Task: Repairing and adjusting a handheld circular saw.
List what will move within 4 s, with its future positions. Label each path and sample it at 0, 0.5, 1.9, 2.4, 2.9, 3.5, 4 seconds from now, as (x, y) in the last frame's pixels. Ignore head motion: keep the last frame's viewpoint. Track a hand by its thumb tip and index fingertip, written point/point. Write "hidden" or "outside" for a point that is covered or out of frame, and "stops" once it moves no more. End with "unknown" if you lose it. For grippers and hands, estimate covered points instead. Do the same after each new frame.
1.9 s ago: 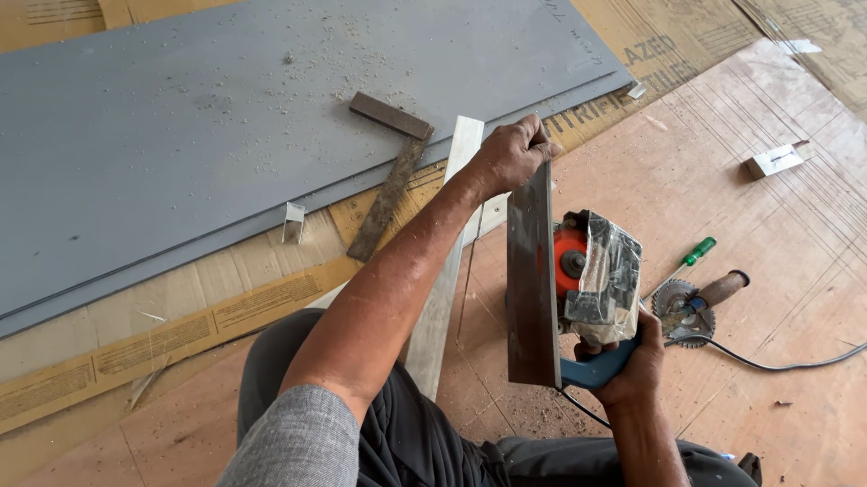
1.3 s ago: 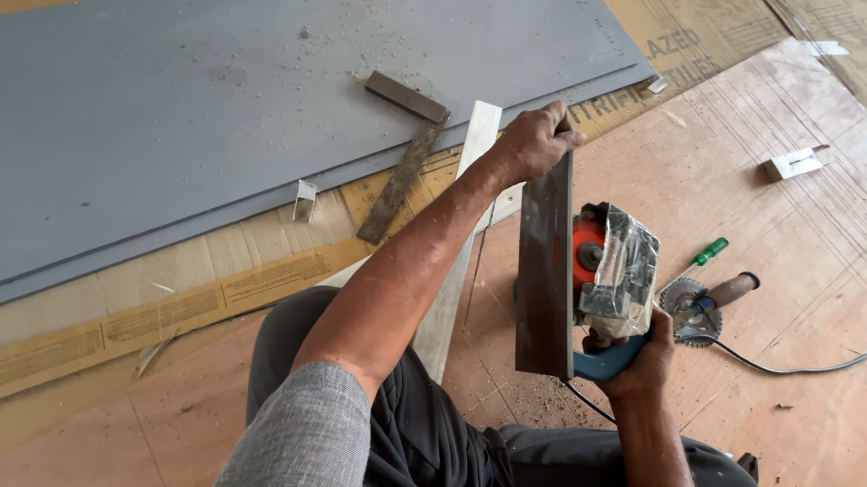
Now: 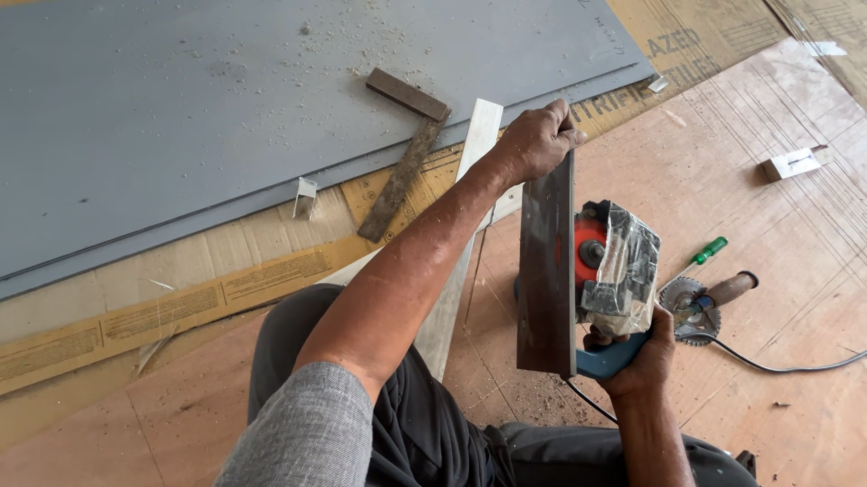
handheld circular saw with blue handle, orange blade and brown base plate: (593, 271) (596, 270) (578, 271) (571, 274) (588, 269) (583, 269) (596, 285)
left hand: (585, 135)/(566, 138) (584, 132)/(562, 136) (564, 129)/(551, 141) (561, 110)/(550, 146) (540, 96)/(528, 148) (554, 97)/(540, 151) (588, 111)/(567, 160)
right hand: (652, 301)/(630, 295) (656, 300)/(631, 292) (643, 297)/(618, 291) (634, 302)/(608, 298) (644, 300)/(620, 292) (641, 302)/(615, 291) (652, 319)/(621, 304)

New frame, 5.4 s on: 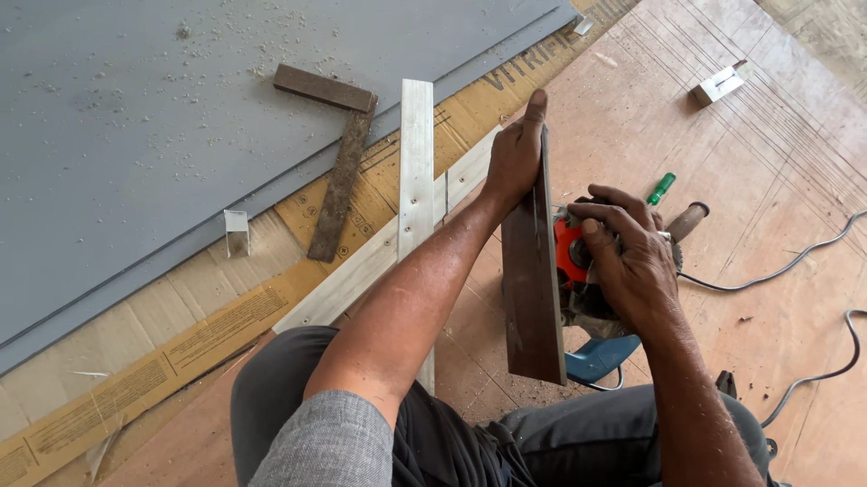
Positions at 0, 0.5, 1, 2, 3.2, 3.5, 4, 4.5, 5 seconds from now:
handheld circular saw with blue handle, orange blade and brown base plate: (583, 273) (581, 272) (574, 268) (580, 267) (592, 269) (596, 265) stops
left hand: (539, 99)/(530, 156) (512, 101)/(515, 156) (516, 101)/(520, 156) (522, 93)/(522, 151) (538, 91)/(536, 145) (545, 92)/(537, 145) stops
right hand: (586, 222)/(575, 210) (588, 218)/(574, 208) (575, 218)/(563, 210) (561, 228)/(563, 212) (573, 228)/(569, 212) (588, 219)/(575, 208) (590, 221)/(578, 210) (580, 224)/(582, 208) (586, 222)/(597, 200)

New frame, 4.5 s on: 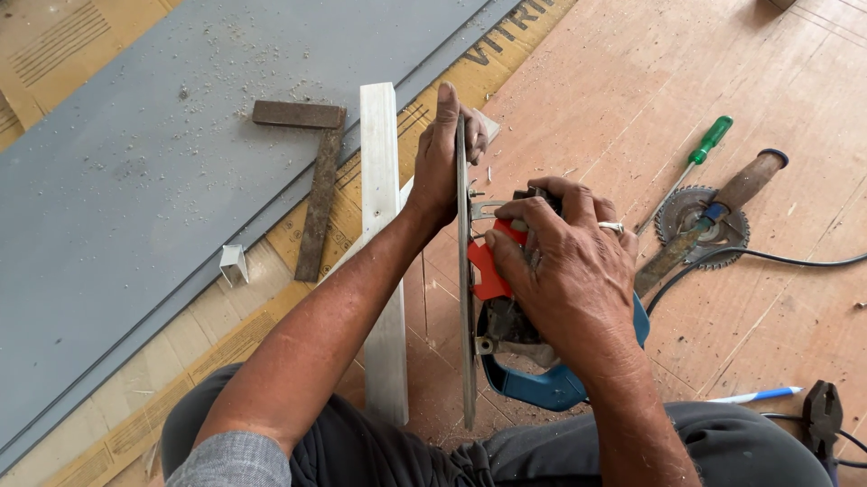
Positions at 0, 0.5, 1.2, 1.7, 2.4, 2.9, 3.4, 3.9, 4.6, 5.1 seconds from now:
handheld circular saw with blue handle, orange blade and brown base plate: (539, 281) (539, 281) (537, 281) (527, 282) (533, 287) (529, 290) (530, 284) (539, 283) (550, 275) (564, 272)
left hand: (438, 88)/(467, 144) (434, 89)/(467, 148) (434, 84)/(469, 143) (434, 86)/(464, 145) (434, 90)/(463, 149) (426, 93)/(462, 144) (415, 88)/(446, 138) (418, 81)/(444, 118) (399, 52)/(464, 62) unknown
right hand: (491, 243)/(504, 218) (496, 239)/(520, 206) (494, 243)/(509, 219) (514, 225)/(509, 210) (643, 340)/(607, 310) (653, 317)/(602, 296) (644, 311)/(595, 296) (651, 313)/(606, 294) (652, 310)/(609, 287) (661, 309)/(614, 283)

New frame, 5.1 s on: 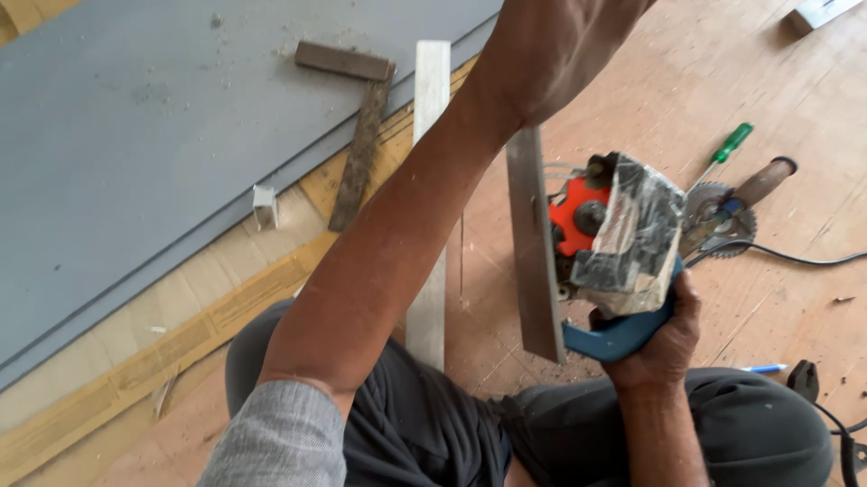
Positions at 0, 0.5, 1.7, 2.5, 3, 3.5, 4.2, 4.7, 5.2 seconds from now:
handheld circular saw with blue handle, orange blade and brown base plate: (601, 241) (614, 237) (592, 237) (594, 244) (571, 243) (569, 247) (572, 248) (581, 239) (578, 235)
right hand: (689, 275)/(648, 252) (696, 268)/(660, 248) (702, 269)/(642, 248) (701, 272)/(641, 258) (682, 264)/(630, 259) (675, 267)/(630, 269) (674, 262)/(623, 262) (675, 260)/(627, 247) (672, 256)/(624, 246)

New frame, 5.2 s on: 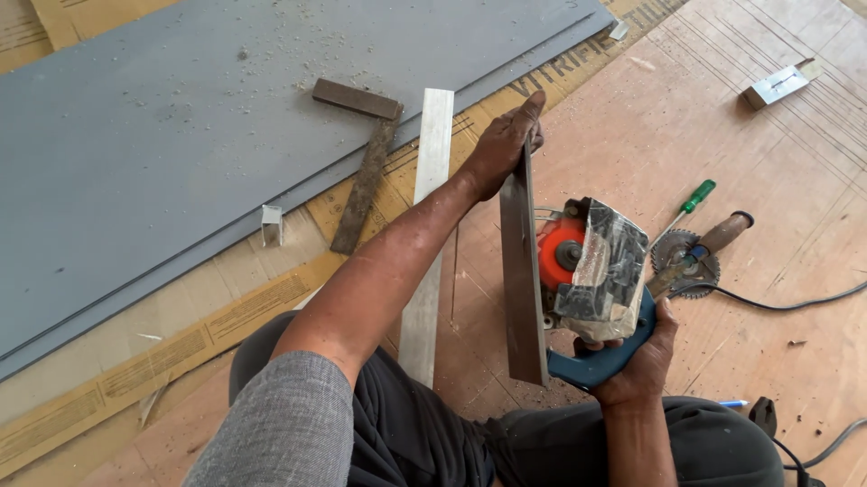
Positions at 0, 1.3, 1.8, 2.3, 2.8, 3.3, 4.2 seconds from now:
left hand: (539, 94)/(526, 137) (547, 98)/(532, 142) (506, 97)/(505, 143) (548, 94)/(537, 140) (551, 94)/(538, 140) (548, 97)/(533, 141) (509, 100)/(506, 139)

